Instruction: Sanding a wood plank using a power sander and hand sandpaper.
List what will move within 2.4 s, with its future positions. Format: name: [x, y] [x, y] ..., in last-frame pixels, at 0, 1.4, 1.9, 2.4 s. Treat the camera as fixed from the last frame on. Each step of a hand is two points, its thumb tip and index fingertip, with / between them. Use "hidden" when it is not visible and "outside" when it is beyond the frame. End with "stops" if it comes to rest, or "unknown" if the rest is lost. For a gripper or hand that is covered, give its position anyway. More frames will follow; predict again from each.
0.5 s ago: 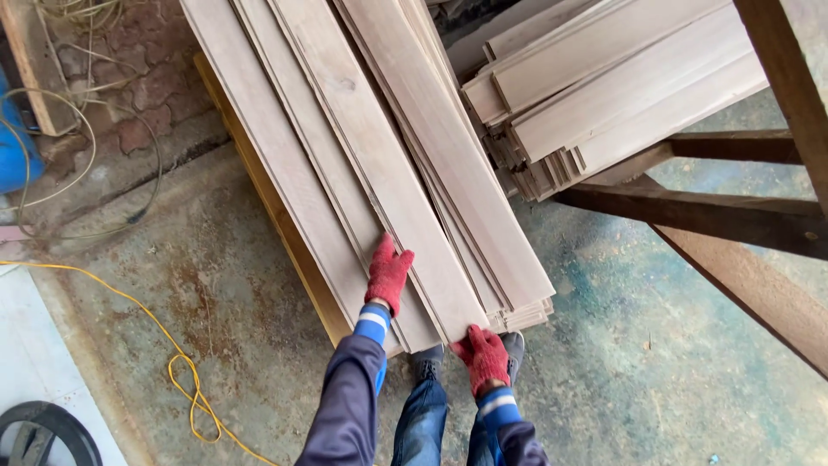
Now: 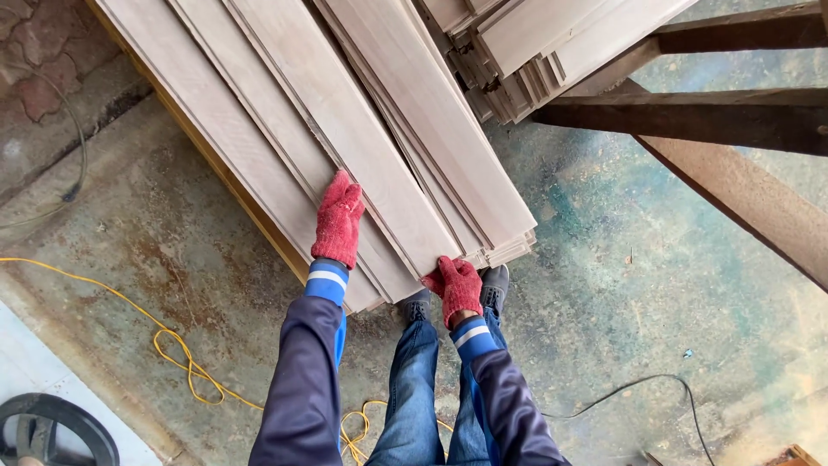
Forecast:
pale wood plank: [308, 71] outside stops
left hand: [357, 182]/[340, 171] [375, 277]/[367, 276] [537, 186]/[530, 179] [546, 174]/[597, 114]
right hand: [444, 256]/[447, 265] [578, 385]/[574, 382] [557, 440]/[549, 436] [525, 439]/[522, 441]

